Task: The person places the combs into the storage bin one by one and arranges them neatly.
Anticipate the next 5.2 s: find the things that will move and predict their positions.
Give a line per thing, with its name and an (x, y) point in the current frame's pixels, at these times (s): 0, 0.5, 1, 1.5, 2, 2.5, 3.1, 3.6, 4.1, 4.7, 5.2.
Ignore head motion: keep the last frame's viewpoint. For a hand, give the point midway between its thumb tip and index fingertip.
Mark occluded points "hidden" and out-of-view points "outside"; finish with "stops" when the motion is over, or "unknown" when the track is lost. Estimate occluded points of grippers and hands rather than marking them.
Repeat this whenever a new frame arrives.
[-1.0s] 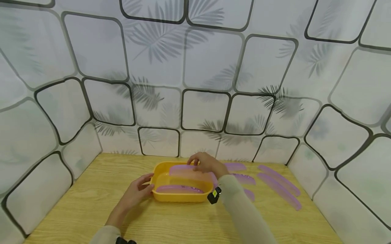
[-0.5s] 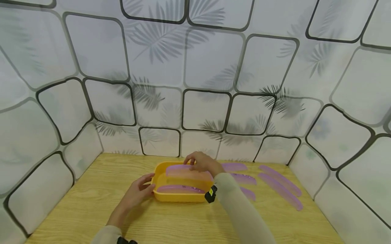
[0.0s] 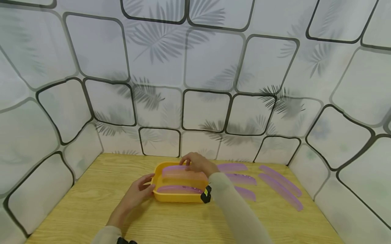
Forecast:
translucent purple comb: (185, 171) (185, 175) (184, 176) (182, 178) stops
right hand: (182, 168) (182, 171) (182, 173) (181, 174) (182, 173) (186, 171) (197, 171) (211, 173) (222, 177) (229, 182) (232, 186)

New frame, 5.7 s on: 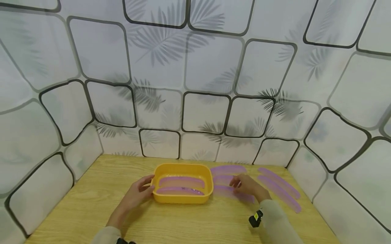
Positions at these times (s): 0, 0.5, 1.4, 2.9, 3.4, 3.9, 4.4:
translucent purple comb: (234, 192) (234, 192) (233, 191) (235, 189) (234, 188) (235, 186) (235, 183)
right hand: (232, 189) (231, 189) (231, 190) (232, 186) (233, 184) (233, 183) (234, 180)

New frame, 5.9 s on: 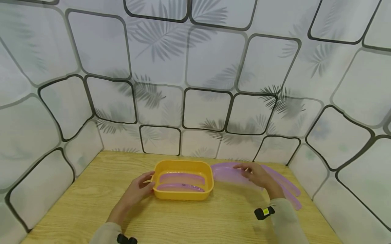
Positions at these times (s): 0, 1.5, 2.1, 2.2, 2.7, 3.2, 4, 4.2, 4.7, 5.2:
translucent purple comb: (236, 176) (225, 173) (216, 172) (215, 172) (210, 172) (205, 171) (197, 172) (194, 173) (190, 175) (184, 176)
right hand: (237, 170) (224, 167) (217, 166) (215, 166) (210, 167) (205, 166) (197, 167) (195, 167) (189, 169) (186, 171)

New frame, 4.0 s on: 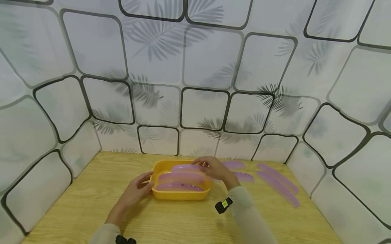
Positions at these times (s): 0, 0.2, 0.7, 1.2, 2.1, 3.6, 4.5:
translucent purple comb: (195, 171) (192, 172) (188, 174) (183, 176) (181, 183) (180, 187) (180, 187)
right hand: (195, 166) (193, 167) (188, 168) (184, 170) (183, 177) (183, 180) (192, 175)

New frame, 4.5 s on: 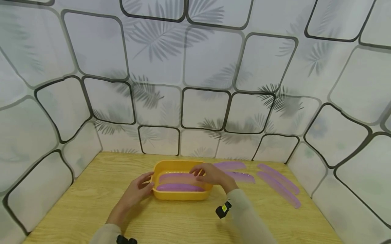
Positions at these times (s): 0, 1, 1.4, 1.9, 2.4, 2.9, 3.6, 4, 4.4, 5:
right hand: (193, 176) (217, 172) (224, 172) (230, 172) (233, 173) (233, 175) (233, 179) stops

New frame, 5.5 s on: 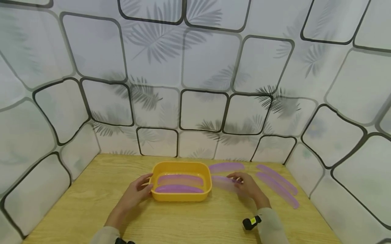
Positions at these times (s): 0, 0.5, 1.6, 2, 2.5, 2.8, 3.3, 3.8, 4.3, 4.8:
translucent purple comb: (231, 183) (231, 183) (230, 179) (231, 177) (231, 176) (231, 174) (227, 171) (219, 170) (215, 169) (210, 170)
right hand: (231, 180) (234, 180) (236, 176) (236, 175) (236, 174) (235, 172) (230, 167) (221, 166) (217, 165) (212, 165)

